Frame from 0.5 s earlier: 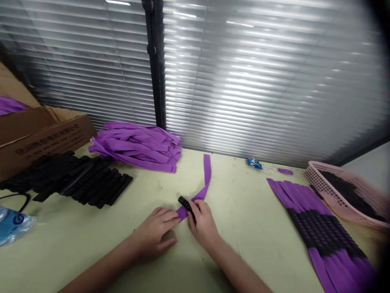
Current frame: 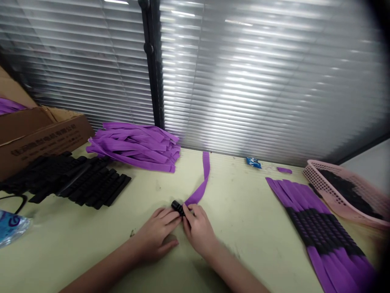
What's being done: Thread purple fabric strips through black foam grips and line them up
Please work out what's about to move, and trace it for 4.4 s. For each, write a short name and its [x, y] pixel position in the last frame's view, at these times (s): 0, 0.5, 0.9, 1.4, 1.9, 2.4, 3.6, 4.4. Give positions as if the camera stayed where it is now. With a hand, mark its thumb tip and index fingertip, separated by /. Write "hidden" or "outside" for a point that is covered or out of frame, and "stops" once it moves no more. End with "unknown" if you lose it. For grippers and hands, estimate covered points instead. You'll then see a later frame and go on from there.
purple fabric strip: [202, 188] [203, 186] [196, 192] [200, 191] [203, 204] [202, 205] [208, 199] [221, 198]
black foam grip: [180, 209] [194, 194] [192, 199] [195, 196] [189, 208] [223, 190] [255, 189] [194, 199]
left hand: [176, 243]/[185, 221] [178, 246]/[187, 220] [187, 274]/[197, 246] [185, 246]/[188, 232] [179, 233]/[182, 210] [180, 234]/[184, 209] [167, 213]/[172, 198] [169, 214]/[168, 192]
right hand: [187, 218]/[182, 204] [199, 200]/[195, 192] [197, 205]/[193, 196] [200, 202]/[198, 196] [191, 214]/[192, 212] [225, 194]/[224, 193] [256, 193]/[257, 188] [200, 201]/[199, 190]

